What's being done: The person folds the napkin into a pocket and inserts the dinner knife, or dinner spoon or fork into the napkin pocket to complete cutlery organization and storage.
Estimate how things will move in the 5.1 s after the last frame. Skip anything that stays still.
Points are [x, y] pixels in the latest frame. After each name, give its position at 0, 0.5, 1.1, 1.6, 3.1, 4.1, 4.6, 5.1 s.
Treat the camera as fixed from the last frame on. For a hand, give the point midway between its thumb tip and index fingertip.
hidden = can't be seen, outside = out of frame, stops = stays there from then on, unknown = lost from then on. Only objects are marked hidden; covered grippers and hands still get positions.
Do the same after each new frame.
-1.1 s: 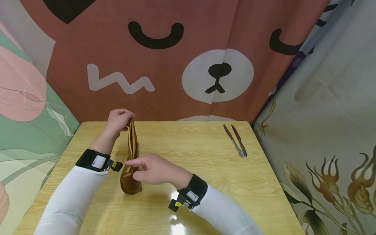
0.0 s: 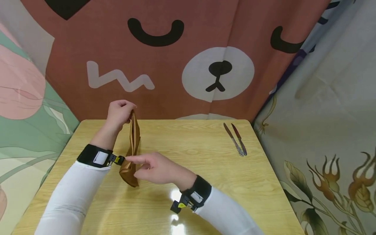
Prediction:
golden-brown satin napkin: [133, 150] [150, 152] [162, 153] [155, 154] [178, 162] [184, 166] [177, 166] [176, 168]
left hand: [137, 107] [152, 111] [164, 113] [155, 110] [188, 130] [201, 140] [175, 138] [160, 145]
right hand: [131, 167] [148, 170] [171, 166] [160, 165] [195, 173] [204, 178] [205, 181] [205, 183]

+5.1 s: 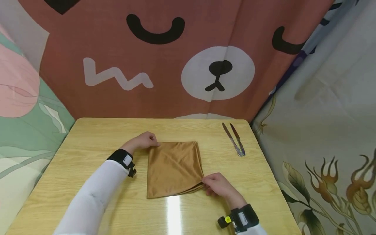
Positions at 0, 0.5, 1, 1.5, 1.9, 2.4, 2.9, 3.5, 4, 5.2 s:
left hand: [158, 145] [155, 144] [154, 145] [166, 154] [173, 164] [174, 168] unknown
right hand: [204, 183] [203, 182] [204, 189] [196, 181] [183, 173] [183, 176] [183, 184] [192, 198] [198, 200] [206, 171]

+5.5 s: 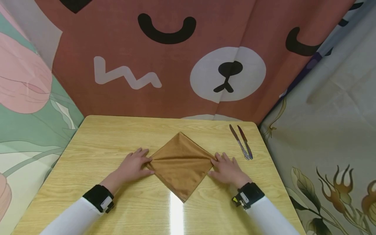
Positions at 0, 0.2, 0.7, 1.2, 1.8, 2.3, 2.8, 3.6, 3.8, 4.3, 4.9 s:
golden-brown satin napkin: [182, 166] [181, 165] [181, 161] [179, 160] [178, 158] stops
left hand: [154, 166] [154, 169] [153, 175] [155, 181] [160, 178] [167, 175] [168, 177] [180, 181] [182, 180] [186, 178] [174, 176]

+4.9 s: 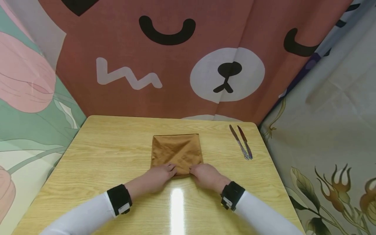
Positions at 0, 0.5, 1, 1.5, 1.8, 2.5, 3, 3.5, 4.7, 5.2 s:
left hand: [174, 175] [165, 174] [159, 175] [159, 176] [160, 176] [157, 178] [157, 180] [156, 178] [155, 161] [156, 153]
right hand: [193, 175] [196, 176] [198, 177] [203, 177] [204, 177] [205, 178] [205, 178] [206, 178] [203, 158] [201, 149]

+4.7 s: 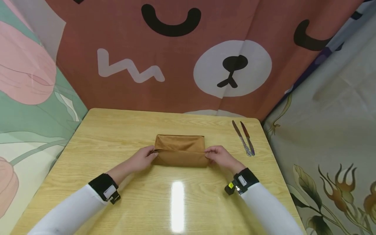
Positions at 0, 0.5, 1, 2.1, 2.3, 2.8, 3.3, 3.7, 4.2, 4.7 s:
left hand: [157, 156] [158, 148] [161, 146] [160, 146] [160, 145] [161, 144] [160, 144] [164, 137] [165, 141] [165, 142]
right hand: [205, 154] [203, 145] [203, 146] [203, 146] [204, 145] [204, 144] [205, 143] [203, 137] [200, 140] [201, 142]

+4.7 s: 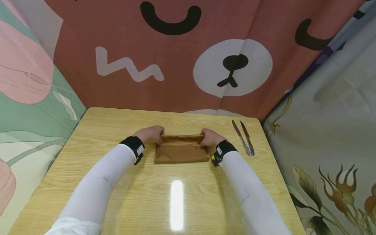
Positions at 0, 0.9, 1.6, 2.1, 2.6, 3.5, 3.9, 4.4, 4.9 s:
left hand: [164, 141] [160, 140] [157, 140] [157, 144] [158, 150] [161, 155] stops
right hand: [201, 142] [202, 140] [202, 142] [204, 143] [205, 150] [203, 155] [204, 157] [205, 159] [184, 159]

